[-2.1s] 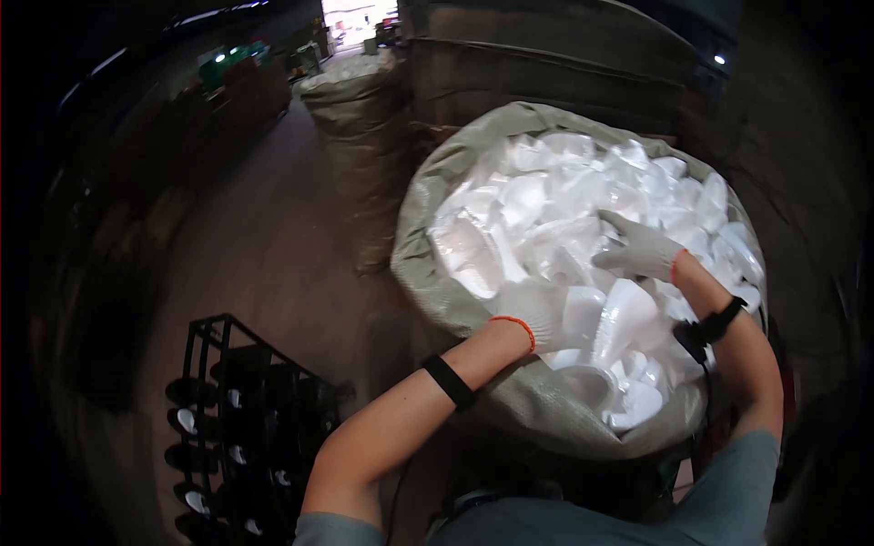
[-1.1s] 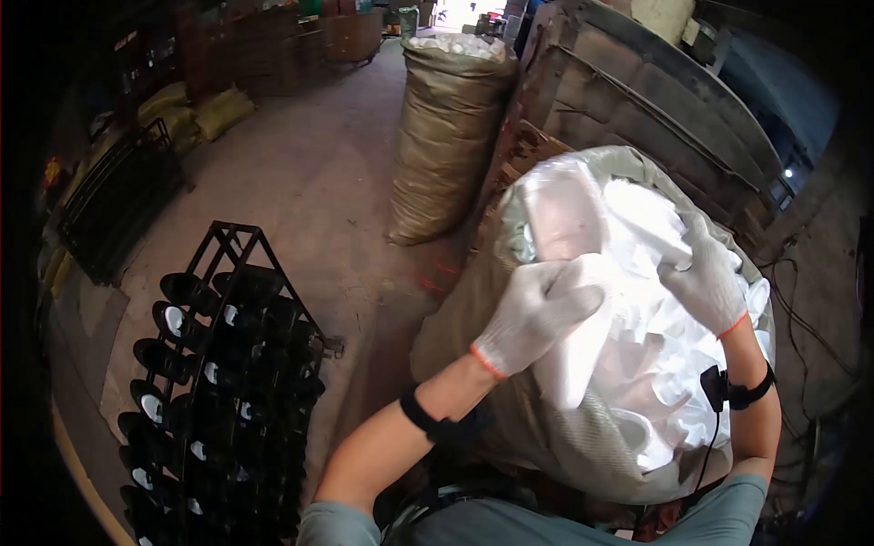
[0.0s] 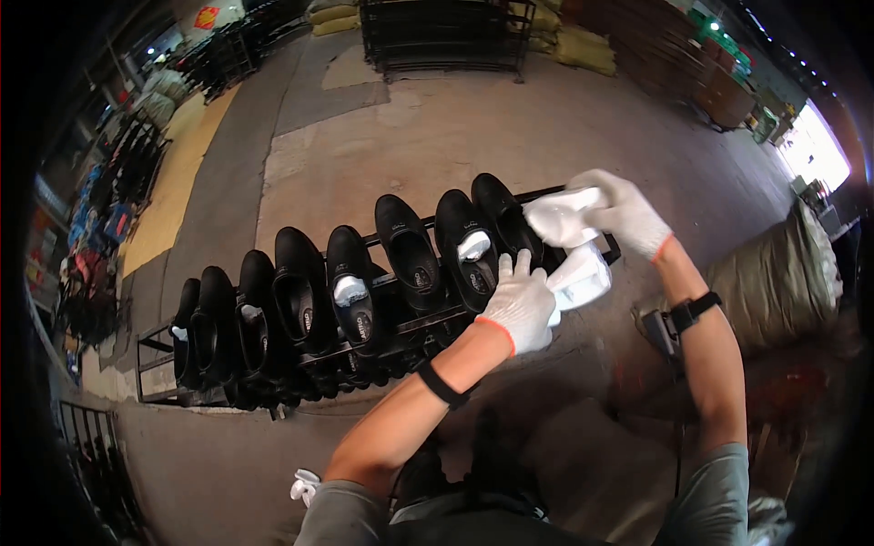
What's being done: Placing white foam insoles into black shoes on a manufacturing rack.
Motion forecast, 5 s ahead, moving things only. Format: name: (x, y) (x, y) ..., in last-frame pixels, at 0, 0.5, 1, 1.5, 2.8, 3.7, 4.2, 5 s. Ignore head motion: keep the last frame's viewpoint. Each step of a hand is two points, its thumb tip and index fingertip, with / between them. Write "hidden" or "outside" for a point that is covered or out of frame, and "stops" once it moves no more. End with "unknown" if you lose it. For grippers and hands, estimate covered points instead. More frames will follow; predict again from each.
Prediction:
white foam shoe insert: (561, 217) (505, 223) (517, 237) stops
bunch of white foam inserts: (579, 278) (571, 292) (555, 318) (450, 322) hidden hidden hidden hidden
left hand: (543, 326)/(531, 304) (544, 329)/(537, 322) (528, 378)/(520, 360) (447, 334)/(438, 329) (323, 344)/(316, 326) outside unknown
right hand: (590, 217)/(575, 187) (517, 227)/(487, 207) (578, 318)/(546, 279) (418, 268)/(387, 245) (297, 382)/(283, 344) (750, 519)/(771, 504) outside (228, 324)/(211, 302)

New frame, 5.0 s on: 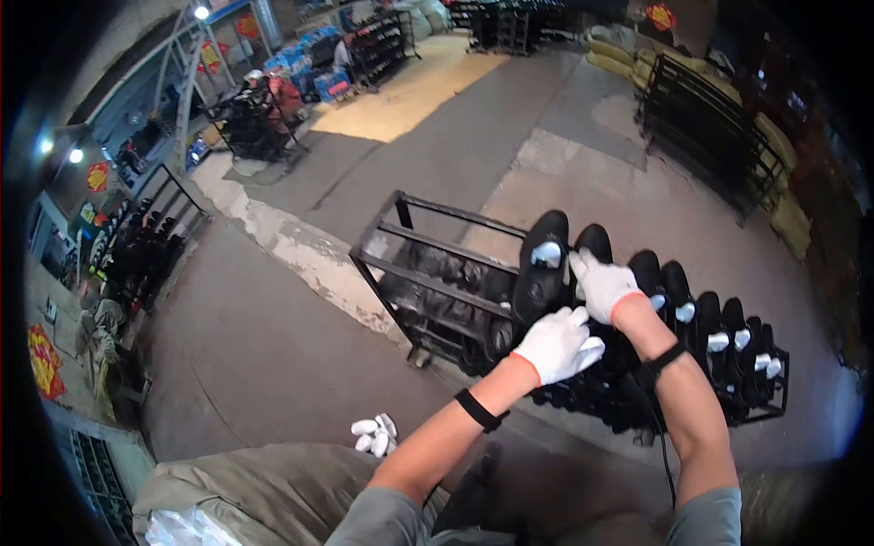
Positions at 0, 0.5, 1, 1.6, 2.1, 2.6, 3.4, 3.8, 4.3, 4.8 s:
white foam shoe insert: (579, 266) (606, 280) stops
white foam shoe insert: (589, 352) (548, 406) (550, 320) hidden hidden hidden hidden hidden hidden hidden
white foam shoe insert: hidden hidden hidden hidden hidden hidden (643, 413) (630, 417) (597, 489) (650, 423)
white foam shoe insert: hidden hidden hidden hidden hidden hidden (567, 430) (545, 444) (512, 419) (480, 392)
left hand: (597, 351)/(576, 346) (537, 385)/(540, 387) (536, 364)/(531, 356) (643, 505)/(661, 487) unknown
right hand: (592, 285)/(579, 252) (574, 409)/(586, 367) (536, 326)/(537, 324) outside/(682, 544) unknown

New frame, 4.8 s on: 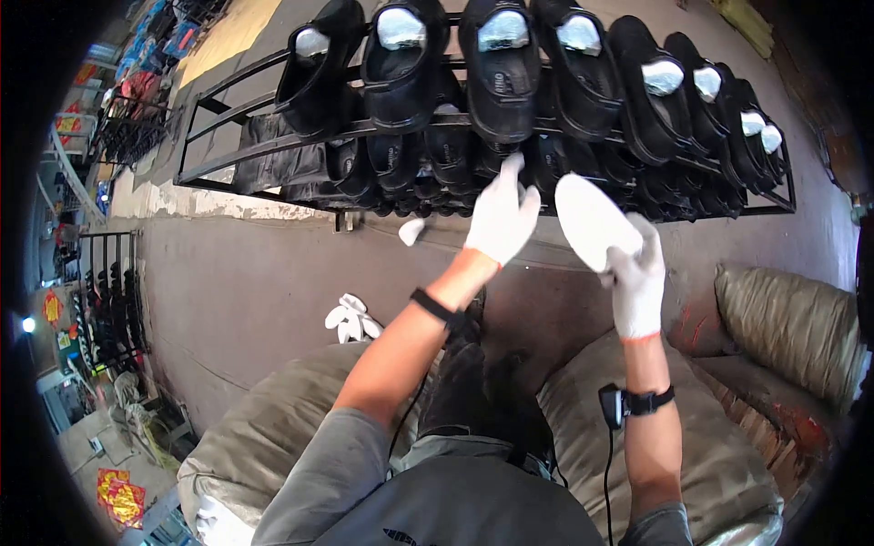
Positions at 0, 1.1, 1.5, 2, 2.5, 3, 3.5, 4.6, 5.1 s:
white foam shoe insert: hidden hidden hidden hidden hidden hidden hidden (612, 306) (748, 267)
bunch of white foam inserts: hidden hidden hidden hidden hidden outside hidden (592, 298) (686, 300)
left hand: (536, 191)/(523, 175) (387, 393)/(388, 386) (411, 349)/(413, 343) (672, 436)/(687, 441) outside outside unknown
right hand: (610, 249)/(621, 221) (519, 272)/(511, 267) (538, 280)/(537, 268) outside/(723, 533) outside outside unknown

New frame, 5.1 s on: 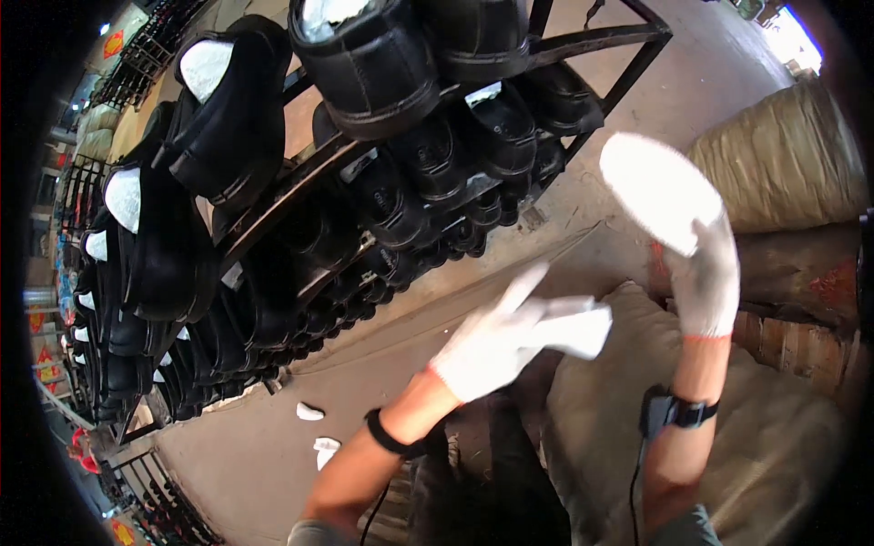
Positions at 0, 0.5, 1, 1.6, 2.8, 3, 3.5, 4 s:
white foam shoe insert: (658, 188) (558, 87) hidden hidden hidden hidden hidden hidden
bunch of white foam inserts: (571, 328) (608, 176) (572, 167) hidden hidden hidden hidden hidden
white foam shoe insert: hidden hidden hidden hidden hidden outside (384, 213) hidden
bunch of white foam inserts: hidden hidden hidden hidden hidden outside (368, 278) (365, 333)
left hand: (539, 341)/(563, 311) (577, 171)/(571, 160) (516, 200)/(520, 168) (455, 191)/(443, 189) unknown
right hand: (693, 223)/(690, 194) (578, 92)/(571, 75) (601, 147)/(567, 117) (435, 138)/(438, 119) unknown

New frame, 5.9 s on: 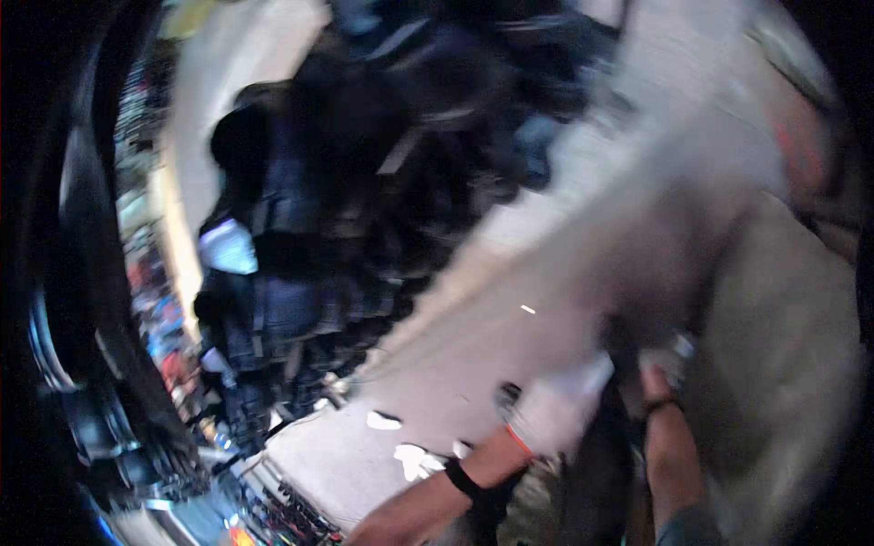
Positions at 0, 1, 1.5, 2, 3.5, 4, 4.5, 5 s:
bunch of white foam inserts: (590, 378) (364, 44) hidden hidden hidden hidden hidden hidden
white foam shoe insert: hidden hidden hidden hidden hidden (245, 425) (274, 306) hidden
bunch of white foam inserts: hidden hidden hidden hidden hidden (307, 493) (331, 381) (253, 423)
left hand: (584, 391)/(598, 355) (373, 235)/(251, 193) (390, 243)/(387, 231) outside unknown
right hand: (637, 331)/(631, 327) (567, 119)/(544, 24) (298, 122)/(278, 100) outside unknown

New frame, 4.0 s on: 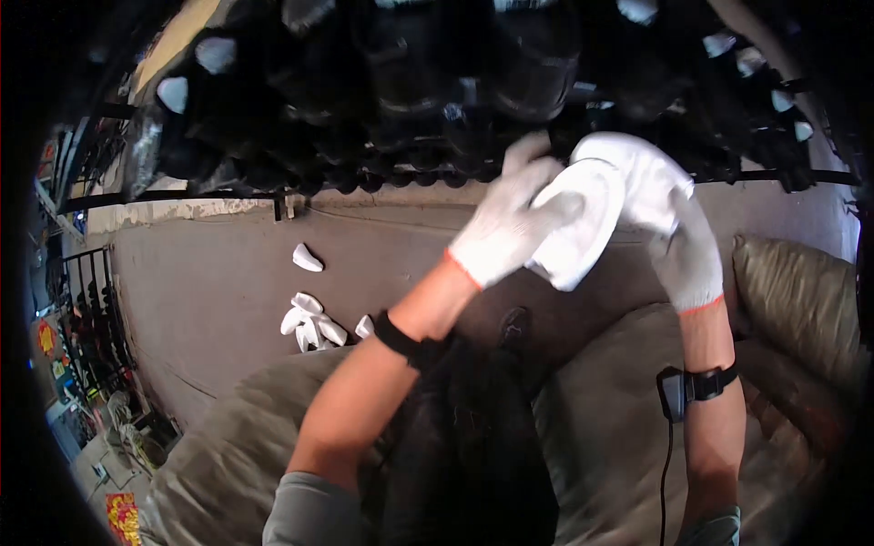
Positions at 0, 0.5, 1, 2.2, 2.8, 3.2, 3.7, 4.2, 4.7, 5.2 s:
white foam shoe insert: (645, 175) (521, 95) hidden hidden hidden hidden hidden hidden hidden hidden
bunch of white foam inserts: (578, 222) (563, 175) (437, 129) hidden hidden hidden hidden hidden hidden hidden
white foam shoe insert: hidden hidden hidden hidden hidden hidden hidden (299, 326) (338, 109) (283, 108)
bunch of white foam inserts: hidden hidden hidden hidden hidden hidden outside (392, 367) (314, 202) (300, 209)
left hand: (572, 204)/(564, 181) (565, 177)/(546, 173) (394, 129)/(404, 133) unknown
right hand: (680, 190)/(662, 178) (532, 99)/(529, 83) (460, 158)/(471, 110) unknown

